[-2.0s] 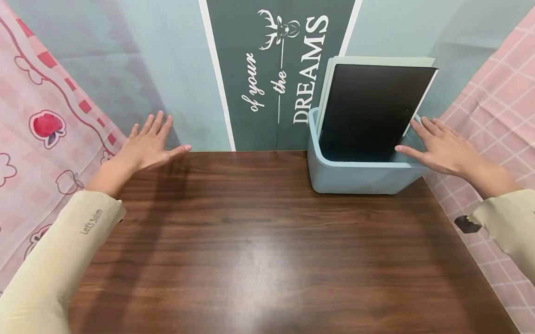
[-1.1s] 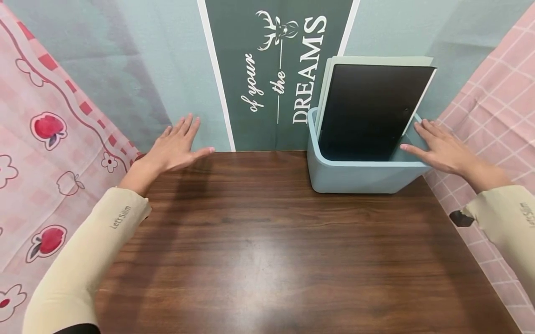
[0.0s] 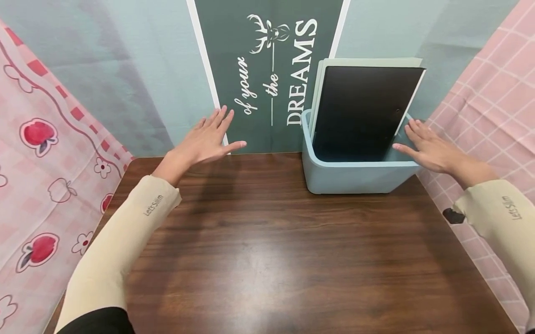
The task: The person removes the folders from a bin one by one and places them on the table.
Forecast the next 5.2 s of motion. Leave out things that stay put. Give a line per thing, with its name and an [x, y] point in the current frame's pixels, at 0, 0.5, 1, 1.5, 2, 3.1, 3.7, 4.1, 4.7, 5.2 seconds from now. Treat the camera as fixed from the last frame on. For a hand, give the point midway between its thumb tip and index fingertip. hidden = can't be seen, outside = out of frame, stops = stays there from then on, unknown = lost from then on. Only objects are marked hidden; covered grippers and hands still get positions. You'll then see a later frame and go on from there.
left hand: [243, 125] [264, 121] [286, 117] [304, 110] [320, 103] [341, 96] [346, 93] [347, 90] [348, 87] [351, 76]

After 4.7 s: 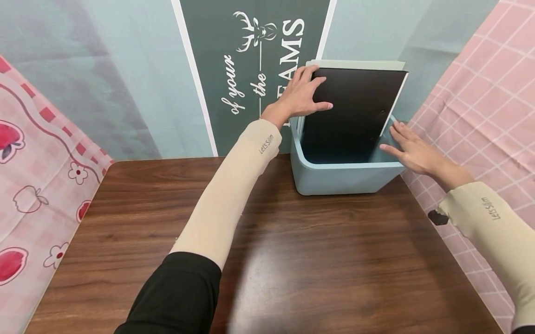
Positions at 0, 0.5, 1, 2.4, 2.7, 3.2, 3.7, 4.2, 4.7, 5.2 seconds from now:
left hand: [335, 88] [337, 77] [333, 71] [334, 77] [334, 78] [341, 97] [342, 112] [340, 114] [341, 111] [341, 100]

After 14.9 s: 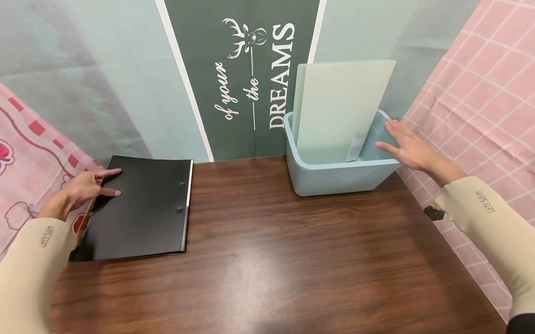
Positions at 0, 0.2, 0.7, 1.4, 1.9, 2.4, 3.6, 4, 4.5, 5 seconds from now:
black folder: [140, 206] [137, 210] [134, 212] [135, 214] [142, 217] stops
left hand: [121, 182] [118, 185] [113, 188] [113, 192] [122, 186] [146, 175] [174, 164] [187, 160] [206, 156] [226, 150]

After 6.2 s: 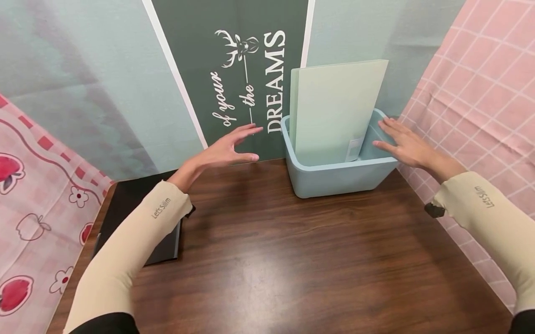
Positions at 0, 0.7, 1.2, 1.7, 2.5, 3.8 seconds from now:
left hand: [264, 142] [282, 129] [293, 127] [303, 121] [311, 112] [331, 118]

